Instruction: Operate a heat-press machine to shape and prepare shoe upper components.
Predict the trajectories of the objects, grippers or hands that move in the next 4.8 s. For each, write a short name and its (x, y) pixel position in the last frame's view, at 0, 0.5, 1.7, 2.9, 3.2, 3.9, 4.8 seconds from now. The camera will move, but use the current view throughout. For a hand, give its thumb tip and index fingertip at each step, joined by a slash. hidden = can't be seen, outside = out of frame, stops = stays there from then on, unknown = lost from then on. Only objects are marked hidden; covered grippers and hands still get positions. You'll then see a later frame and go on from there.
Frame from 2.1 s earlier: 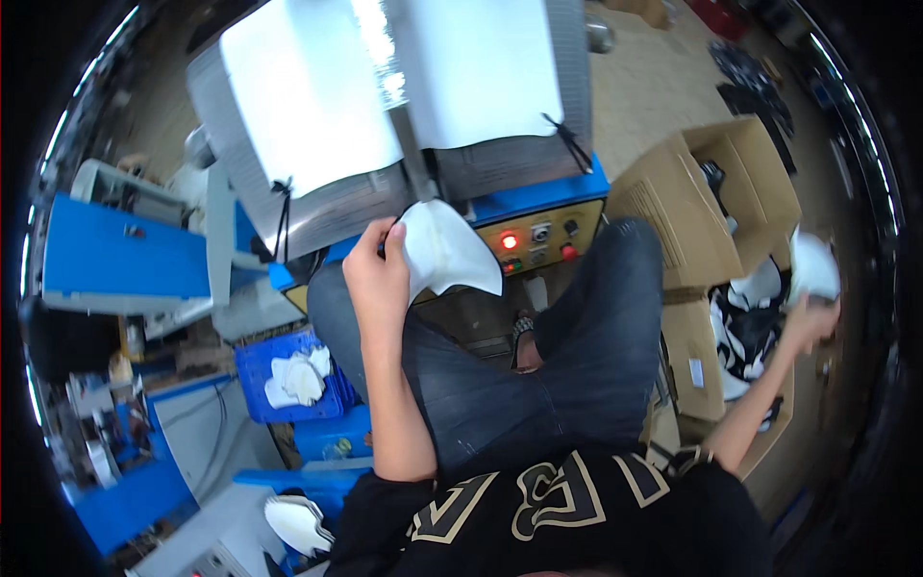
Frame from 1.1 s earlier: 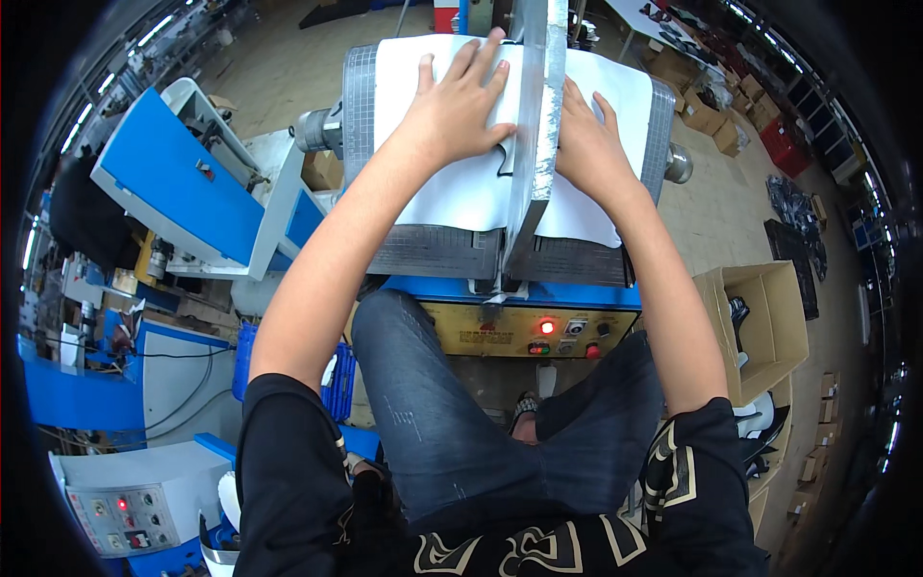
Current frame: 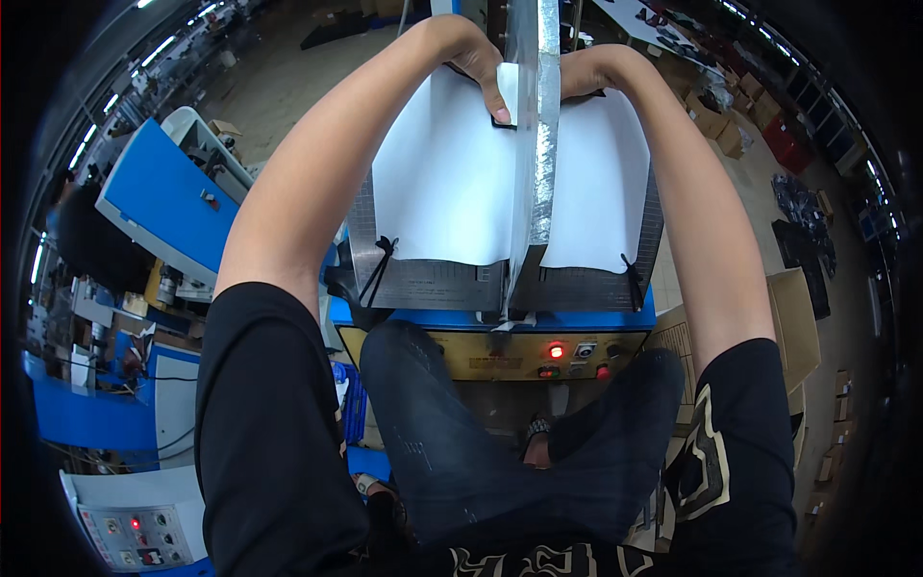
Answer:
black shoe upper with white lining: (508, 92) (516, 88) (514, 68) hidden hidden hidden hidden
left hand: (492, 127)/(489, 95) (496, 130)/(490, 95) (442, 127)/(444, 109) (605, 405)/(611, 418) (589, 392)/(595, 399) (599, 405)/(605, 412) (696, 442)/(713, 412)
right hand: (540, 122)/(541, 73) (549, 112)/(543, 78) (598, 192)/(591, 178) (641, 425)/(660, 403) (651, 430)/(678, 407) (734, 405)/(747, 402) (745, 368)/(746, 357)

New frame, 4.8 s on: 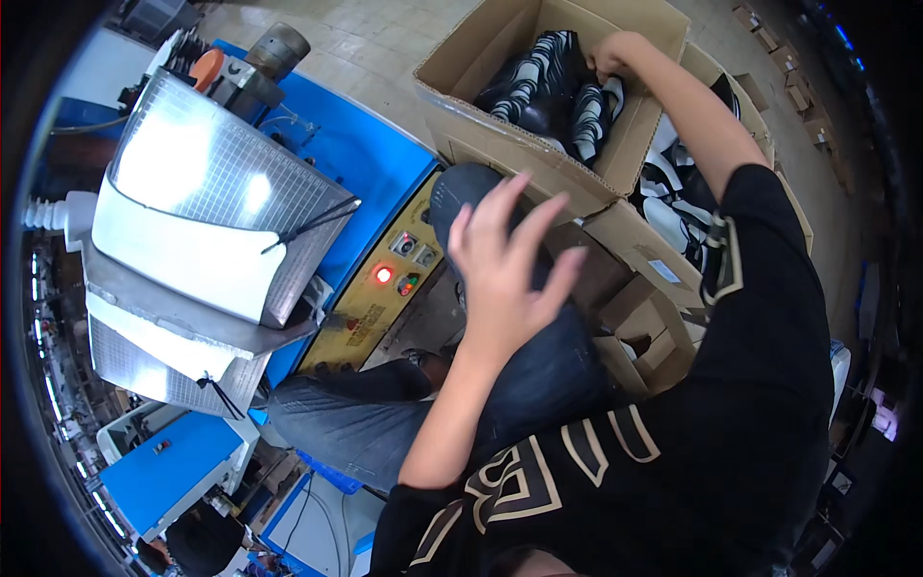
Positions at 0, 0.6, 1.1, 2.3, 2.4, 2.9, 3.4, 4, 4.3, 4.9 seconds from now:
left hand: (562, 261)/(546, 213) (613, 201)/(611, 193) (614, 203)/(613, 198) (610, 199)/(618, 191) (610, 200)/(619, 192) (609, 201)/(620, 194) (613, 202)/(623, 189) (609, 197)/(626, 190) stops
right hand: (601, 84)/(594, 71) (613, 86)/(609, 91) (595, 83)/(590, 80) (606, 86)/(610, 82) (604, 84)/(605, 80) (599, 86)/(595, 92) (589, 98)/(597, 105) (584, 99)/(592, 103) (584, 101)/(594, 104) (578, 90)/(587, 95)

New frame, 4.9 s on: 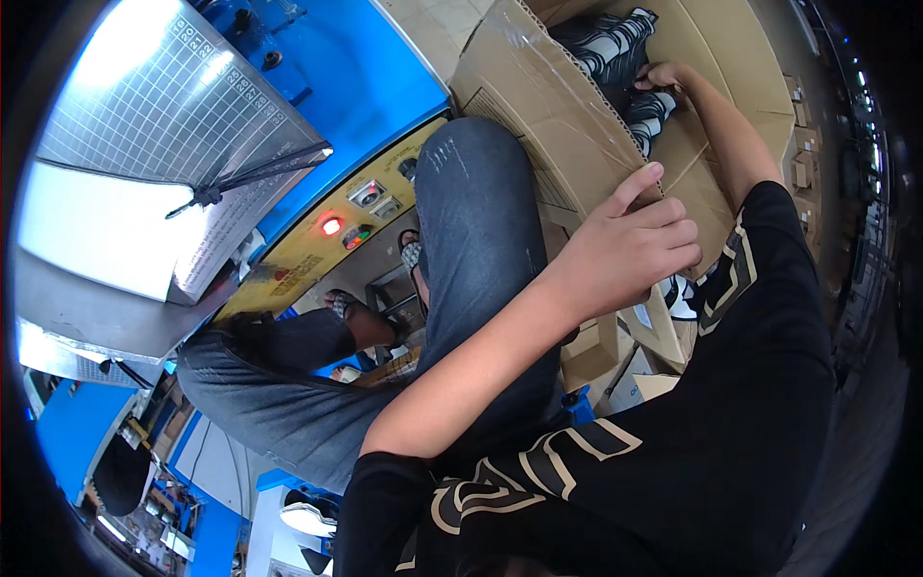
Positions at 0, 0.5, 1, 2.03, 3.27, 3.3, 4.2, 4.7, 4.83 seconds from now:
black shoe upper with white lining: hidden hidden hidden hidden hidden hidden (158, 353) (142, 410) (161, 428)
left hand: (653, 253)/(674, 259) (653, 256)/(680, 261) (660, 263)/(676, 266) (652, 261)/(674, 260) (137, 396)/(142, 397) (132, 380)/(138, 386) (137, 365)/(139, 352) (142, 457)/(142, 442) (148, 468)/(149, 458)
right hand: (628, 81)/(633, 90) (634, 80)/(636, 81) (611, 121)/(616, 109) (647, 76)/(657, 83) unknown

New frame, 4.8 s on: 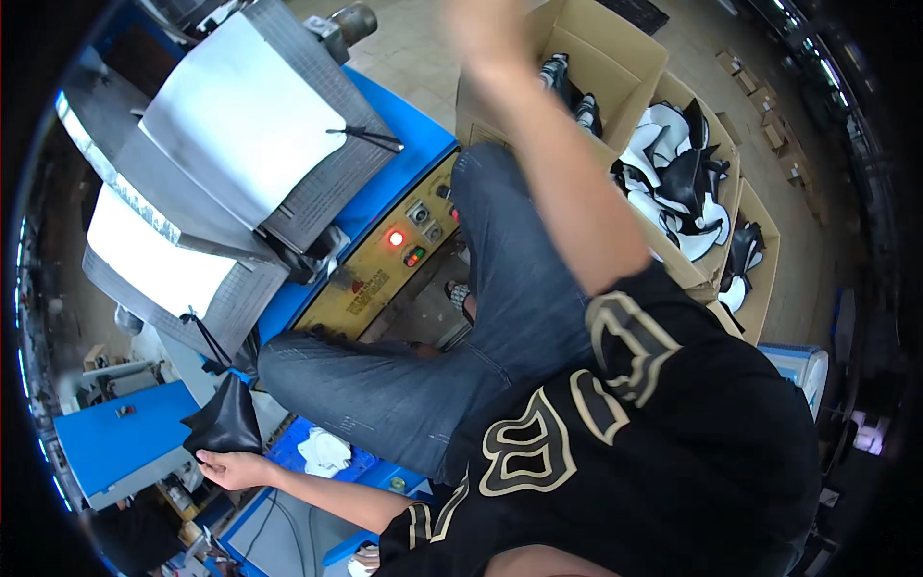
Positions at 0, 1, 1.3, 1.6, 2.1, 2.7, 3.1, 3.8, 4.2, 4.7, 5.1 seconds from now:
black shoe upper with white lining: (225, 421) (460, 354) (414, 357) (377, 331) (290, 265) (176, 179) (178, 170) (160, 142) (155, 124) stops
left hand: (198, 453)/(201, 454) (471, 384)/(477, 373) (386, 357)/(373, 349) (331, 326)/(328, 325) (244, 264)/(242, 268) (151, 164)/(140, 158) (172, 184)/(136, 151) (173, 177)/(153, 129) (162, 163)/(160, 128) (163, 171)/(160, 134) (159, 177)/(156, 141)
right hand: outside (469, 313)/(431, 293) (439, 309)/(406, 294) (390, 300)/(382, 286) (281, 221)/(284, 216) (209, 149)/(168, 121) (208, 157)/(160, 120) (193, 145)/(168, 122) (176, 129)/(177, 127) (182, 119)/(183, 118) (178, 120)/(186, 115)

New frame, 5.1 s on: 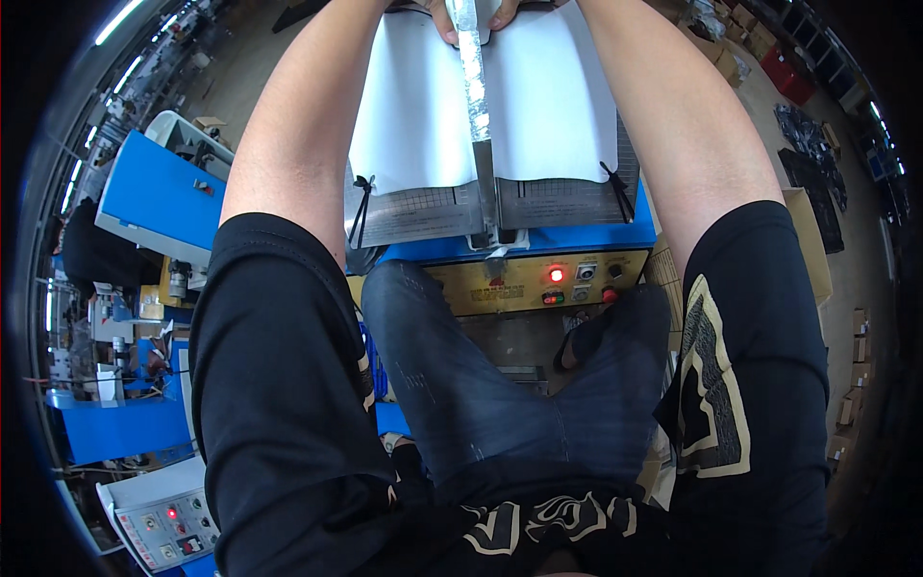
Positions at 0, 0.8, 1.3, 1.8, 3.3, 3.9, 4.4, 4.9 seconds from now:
left hand: (448, 58)/(453, 25) (451, 39)/(449, 13) (431, 17)/(428, 1) (393, 184)/(410, 182) (555, 303)/(570, 305) (573, 318)/(582, 318) (575, 321)/(586, 324) (588, 332)/(592, 335)
right hand: (497, 33)/(497, 33) (496, 37)/(492, 34) (509, 42)/outside (635, 247)/(625, 226) (766, 312)/(755, 326) (741, 397)/(738, 399) (705, 417)/(712, 421) (713, 416)/(721, 419)

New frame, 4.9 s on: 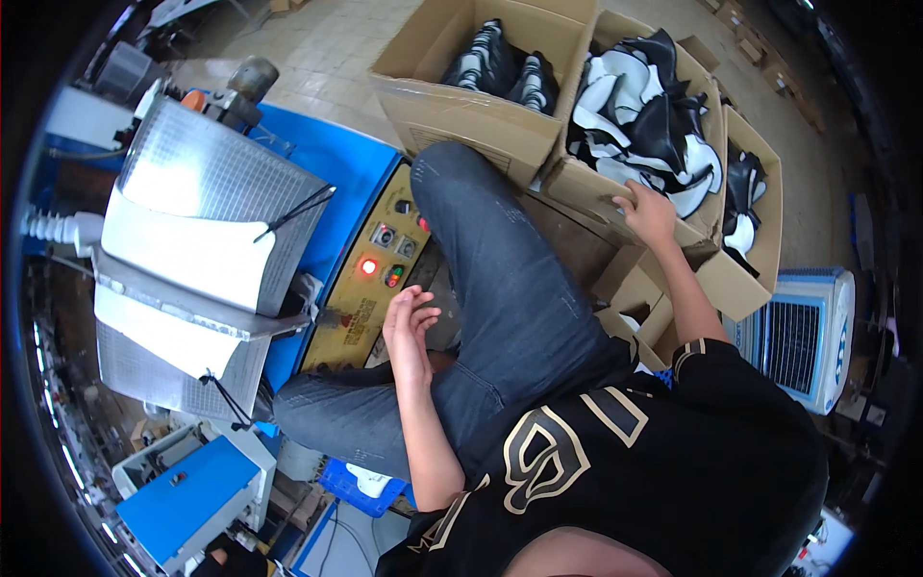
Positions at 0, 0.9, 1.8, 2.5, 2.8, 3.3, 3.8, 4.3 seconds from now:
black shoe upper with white lining: (658, 130) (651, 124) (689, 69) (650, 65) (644, 53) (719, 91) (640, 74) (650, 60)
left hand: (405, 297)/(418, 289) (390, 301)/(407, 291) (399, 298)/(415, 289) (408, 293)/(424, 285) (404, 296)/(421, 286) (452, 285)/(473, 279) (410, 292)/(428, 282) (434, 287)/(451, 282)
right hand: (617, 199)/(629, 190) (672, 150)/(663, 134) (707, 84)/(710, 66) (637, 96)/(660, 78) (648, 85)/(653, 73) (711, 100)/(707, 106) (658, 125)/(649, 92) (603, 159)/(611, 134)

